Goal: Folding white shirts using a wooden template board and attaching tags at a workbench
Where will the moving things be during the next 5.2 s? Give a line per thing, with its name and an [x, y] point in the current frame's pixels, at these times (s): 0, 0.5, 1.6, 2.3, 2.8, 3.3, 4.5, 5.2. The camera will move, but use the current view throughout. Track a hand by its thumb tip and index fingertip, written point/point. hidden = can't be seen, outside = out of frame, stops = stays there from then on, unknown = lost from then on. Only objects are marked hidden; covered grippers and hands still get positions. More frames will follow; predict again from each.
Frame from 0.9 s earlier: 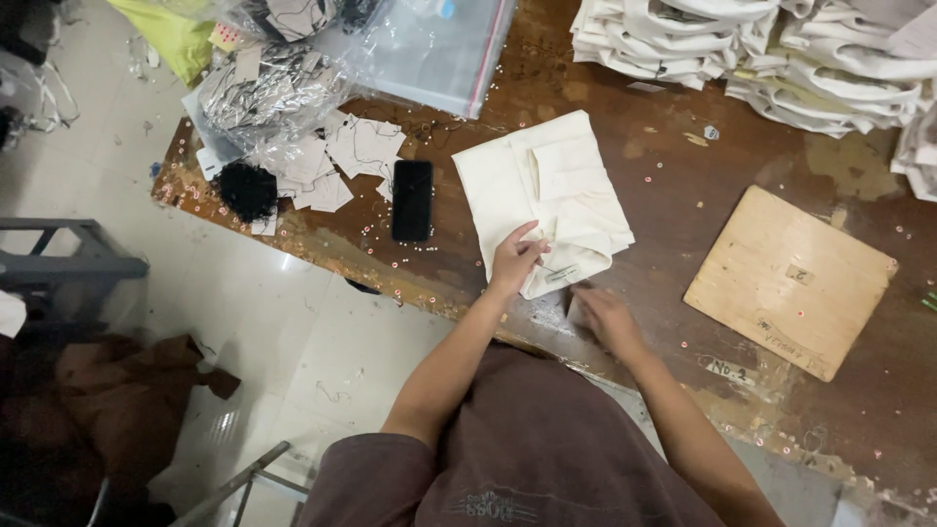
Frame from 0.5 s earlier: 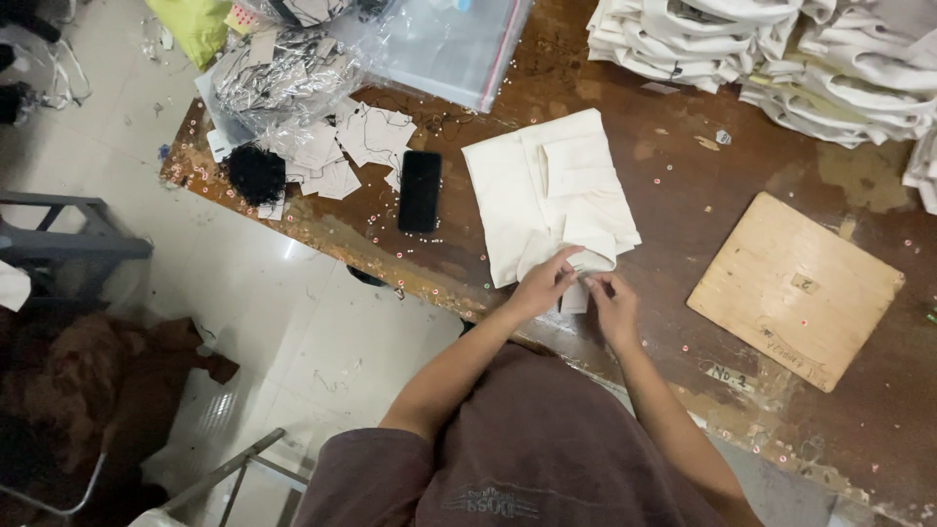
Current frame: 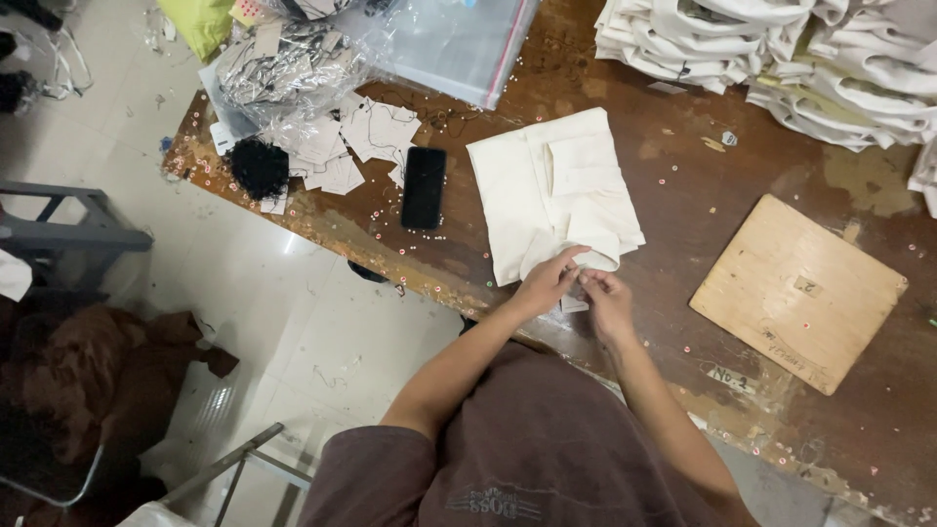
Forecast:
folded white shirt: [555, 195] [556, 193] [555, 188] [728, 187] outside outside hidden hidden
paper hang tag with black string: [574, 300] [572, 298] [574, 218] [721, 217] hidden hidden hidden hidden
left hand: [574, 271]/[588, 248] [587, 267]/[585, 248] [537, 222]/[502, 207] [699, 200]/[676, 154] outside outside outside outside
right hand: [581, 276]/[581, 272] [586, 272]/[587, 271] [602, 193]/[613, 196] [784, 204]/[794, 208] unknown

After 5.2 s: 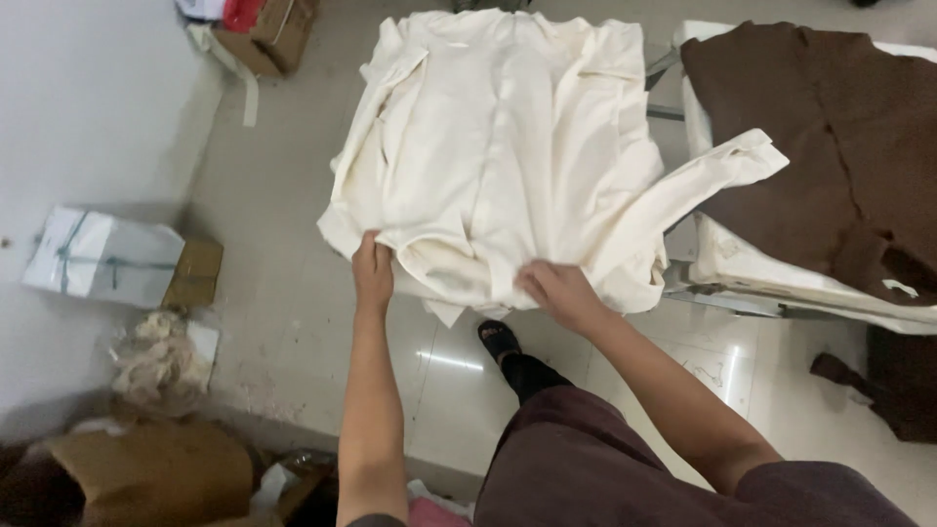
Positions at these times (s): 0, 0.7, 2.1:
unfolded white long-sleeved shirt: [498, 168] [479, 472] outside
left hand: [388, 240]/[392, 248] outside outside
right hand: [520, 289]/[526, 280] [591, 456]/[588, 441] outside

